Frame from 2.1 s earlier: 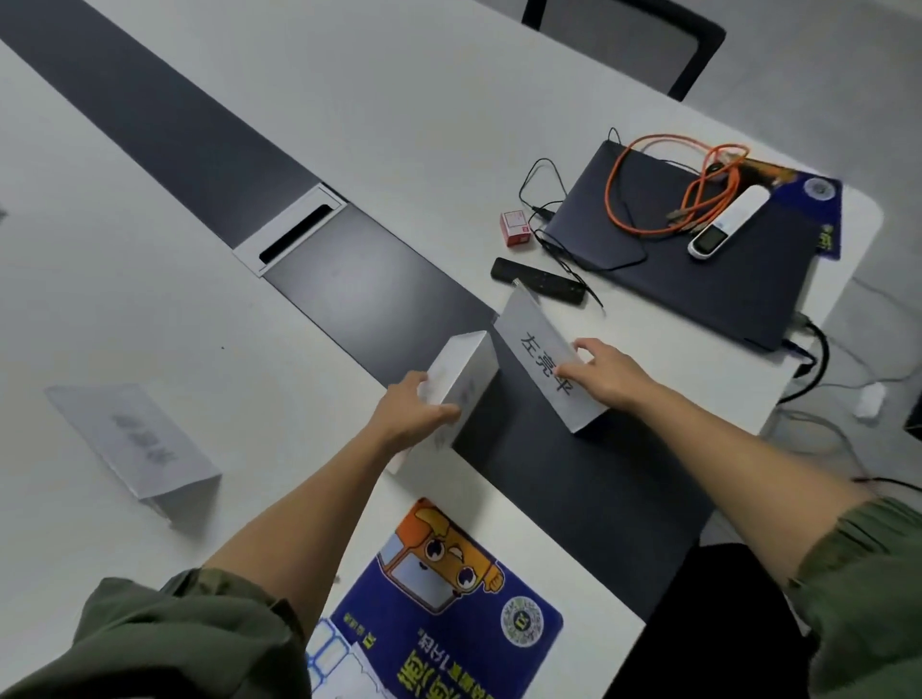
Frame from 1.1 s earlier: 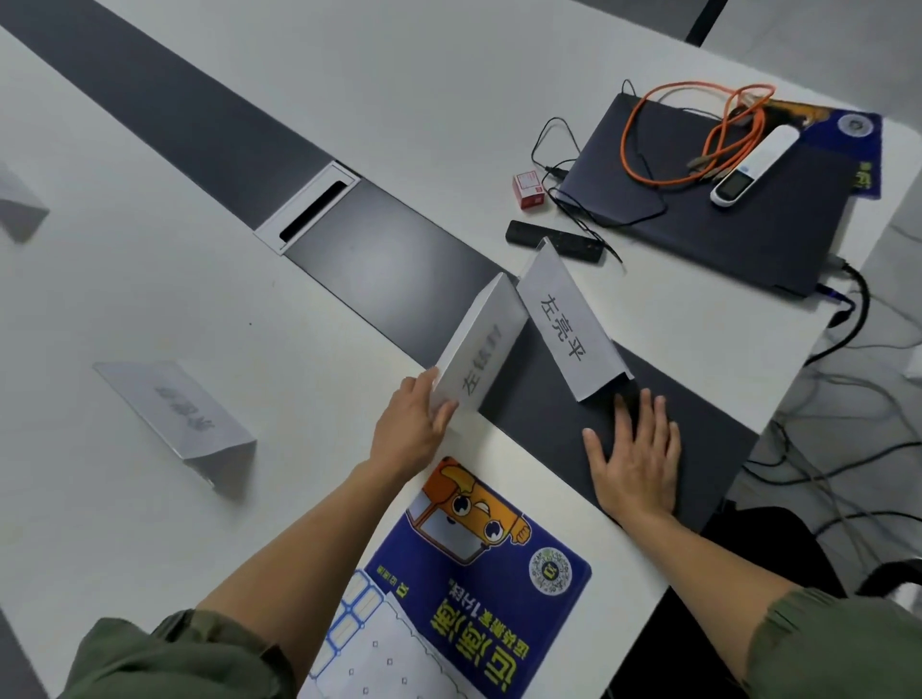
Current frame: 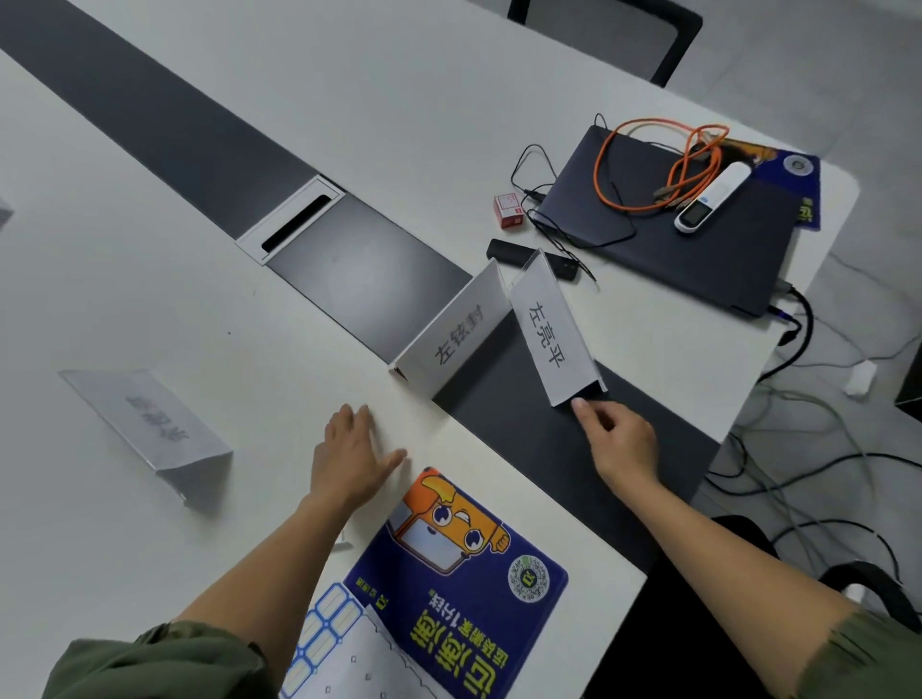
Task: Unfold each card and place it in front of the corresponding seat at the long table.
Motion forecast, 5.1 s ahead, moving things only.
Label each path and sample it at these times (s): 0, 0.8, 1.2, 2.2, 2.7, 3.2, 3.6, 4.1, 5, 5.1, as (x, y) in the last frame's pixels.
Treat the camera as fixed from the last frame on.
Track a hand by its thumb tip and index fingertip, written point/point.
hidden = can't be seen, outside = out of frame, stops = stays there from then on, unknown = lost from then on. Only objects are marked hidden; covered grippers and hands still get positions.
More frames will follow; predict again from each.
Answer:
white name card 左亮平: (553, 331) (519, 156) (435, 162) (432, 179) (432, 179) hidden hidden hidden hidden hidden
left hand: (406, 445)/(362, 400) (366, 399)/(344, 373) (374, 403)/(349, 375) (329, 437)/(324, 435) outside unknown
right hand: (582, 399)/(583, 405) (557, 181)/(552, 190) (466, 178)/(470, 178) (382, 276)/(385, 274) outside/(176, 685) outside outside outside outside outside

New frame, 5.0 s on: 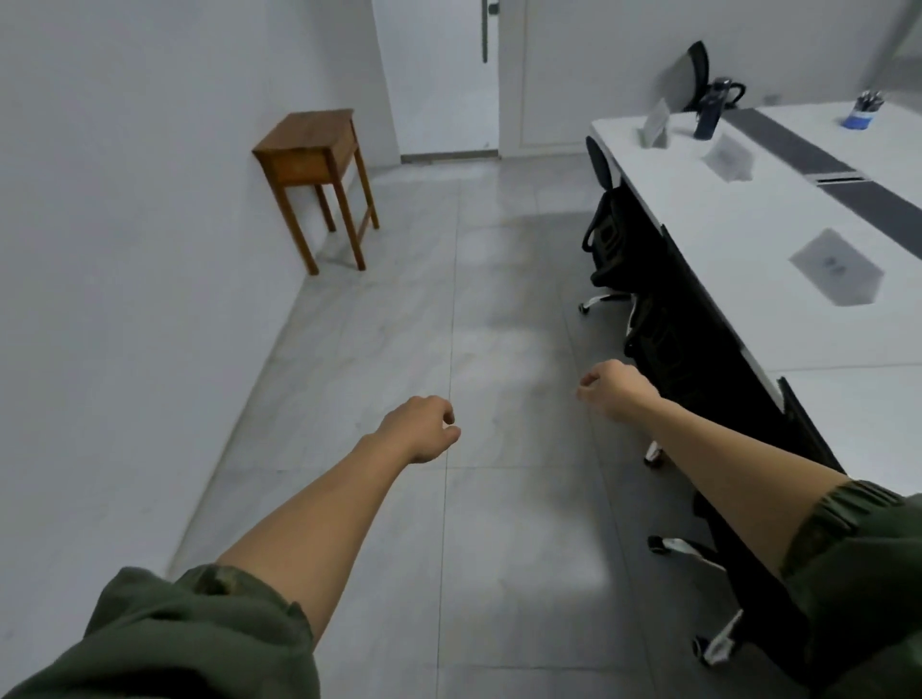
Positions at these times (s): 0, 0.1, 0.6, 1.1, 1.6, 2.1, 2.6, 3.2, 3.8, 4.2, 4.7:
white name card 张春源: (655, 125) (655, 125) (655, 125) (655, 125) (655, 125) (655, 125) (655, 125) (656, 123) (647, 75) (648, 68) (689, 74)
left hand: (455, 424)/(448, 417) (450, 377)/(442, 373) (457, 209)/(454, 214) (509, 141)/(506, 147) (535, 109)/(533, 115) (578, 98)/(576, 103) (615, 114)/(617, 118) (618, 129)/(625, 122) (603, 93)/(604, 99) (617, 66)/(619, 72) (666, 63)/(668, 68)
right hand: (575, 390)/(578, 393) (558, 345)/(561, 347) (534, 202)/(537, 208) (565, 142)/(567, 148) (589, 110)/(592, 115) (639, 84)/(645, 89) (659, 102)/(672, 115) (655, 101)/(664, 114) (644, 57)/(647, 67) (645, 49)/(650, 59) (689, 54)/(691, 65)

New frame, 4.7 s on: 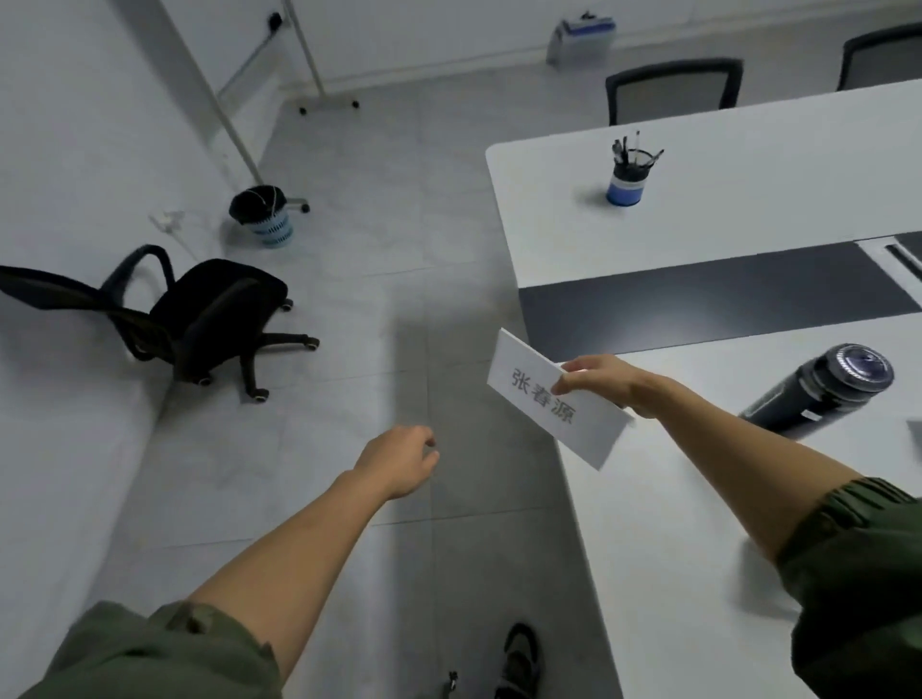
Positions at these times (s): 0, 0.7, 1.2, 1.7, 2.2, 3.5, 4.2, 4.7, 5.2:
white name card 张春源: (553, 399) (650, 313) (710, 302) (721, 306) (723, 300) (758, 285) (762, 276) stops
left hand: (434, 444)/(431, 437) (519, 281)/(521, 282) (591, 262)/(592, 266) (641, 265)/(645, 263) (650, 262)/(666, 250) (649, 268)/(660, 262) (679, 256)/(681, 262) (669, 380)/(681, 389) (823, 524)/(800, 510)
right hand: (556, 391)/(550, 387) (650, 291)/(654, 302) (713, 286)/(727, 289) (722, 290)/(748, 293) (723, 288)/(750, 291) (779, 282)/(799, 292) (759, 279)/(764, 289) (754, 457)/(771, 472) (854, 680)/outside

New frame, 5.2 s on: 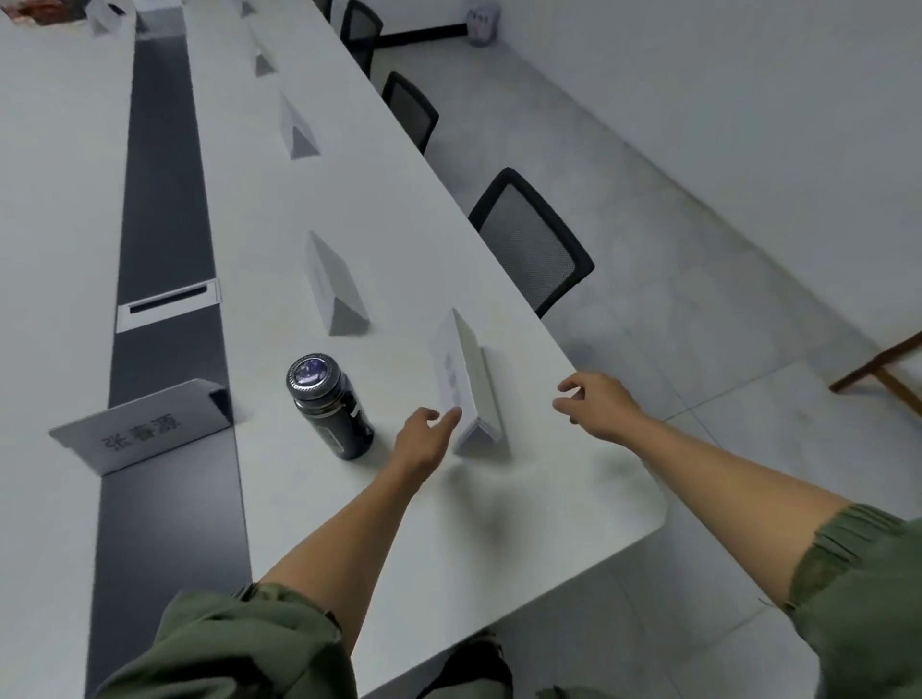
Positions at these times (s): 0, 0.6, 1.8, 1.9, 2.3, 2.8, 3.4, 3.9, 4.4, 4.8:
white name card 张春源: (464, 378) (467, 374) (524, 545) (517, 549) (520, 544) outside outside hidden hidden hidden
white name card 李利春: hidden hidden (482, 382) (483, 383) (501, 382) (493, 468) outside outside hidden hidden
left hand: (457, 406)/(438, 415) (479, 363)/(440, 369) (530, 517)/(498, 538) (514, 529)/(497, 540) (532, 515)/(505, 542) outside unknown
right hand: (555, 400)/(559, 390) (550, 347)/(551, 343) (503, 387)/(444, 405) (503, 391)/(444, 406) (505, 397)/(456, 393) (494, 496)/(461, 494) outside outside unknown

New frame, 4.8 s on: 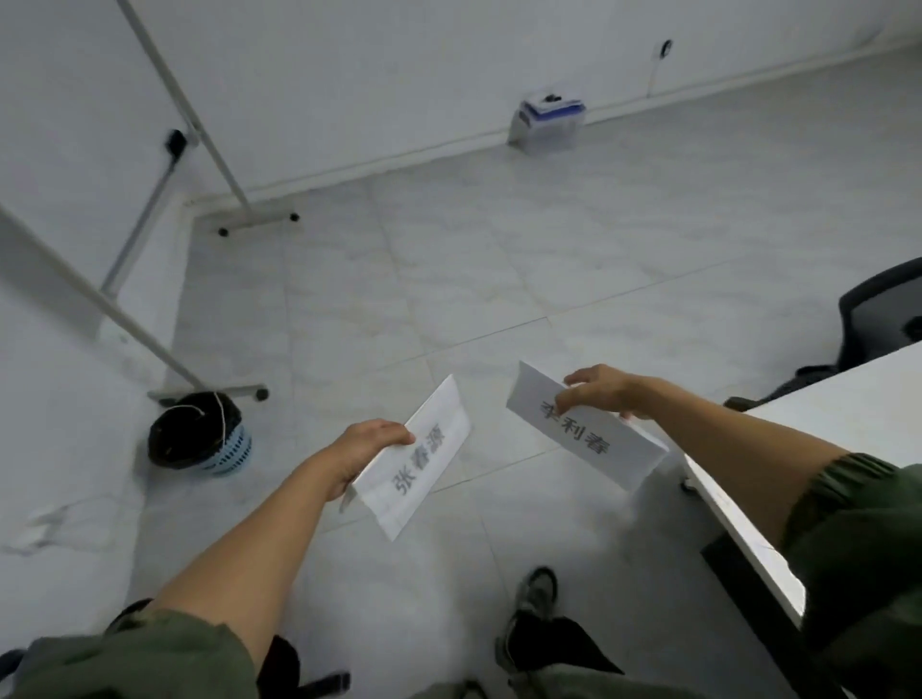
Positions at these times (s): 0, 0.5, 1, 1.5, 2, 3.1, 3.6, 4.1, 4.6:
white name card 张春源: (415, 458) (513, 251) (610, 146) (756, 114) outside outside outside outside outside
white name card 李利春: (583, 428) (635, 245) (714, 169) (851, 146) outside outside outside outside outside
left hand: (410, 440)/(413, 441) (519, 229)/(513, 239) (615, 131)/(615, 137) (765, 96)/(765, 112) outside outside outside outside outside
right hand: (555, 410)/(559, 401) (617, 224)/(620, 234) (702, 149)/(710, 157) (847, 122)/(849, 144) outside outside outside outside outside

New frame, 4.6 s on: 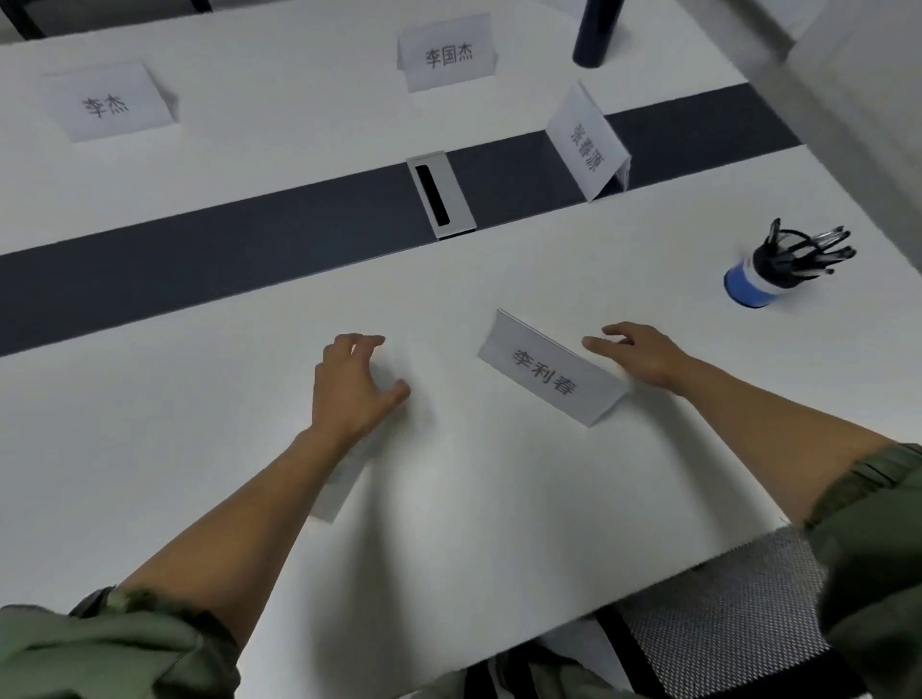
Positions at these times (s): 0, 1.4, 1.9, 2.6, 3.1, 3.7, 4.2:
white name card 张春源: (353, 458) (353, 458) (353, 458) (353, 458) (353, 458) (353, 458) (337, 443)
white name card 李利春: (550, 370) (619, 333) (614, 321) stops
left hand: (406, 385)/(383, 343) (626, 326)/(593, 322) (625, 312)/(593, 307) (586, 367)/(560, 366) (448, 635)/(422, 619) outside outside
right hand: (584, 339)/(601, 332) (731, 398)/(724, 368) (732, 397)/(724, 365) (734, 397)/(727, 364) (648, 458)/(639, 437) (408, 556)/(413, 505) (295, 491)/(290, 453)

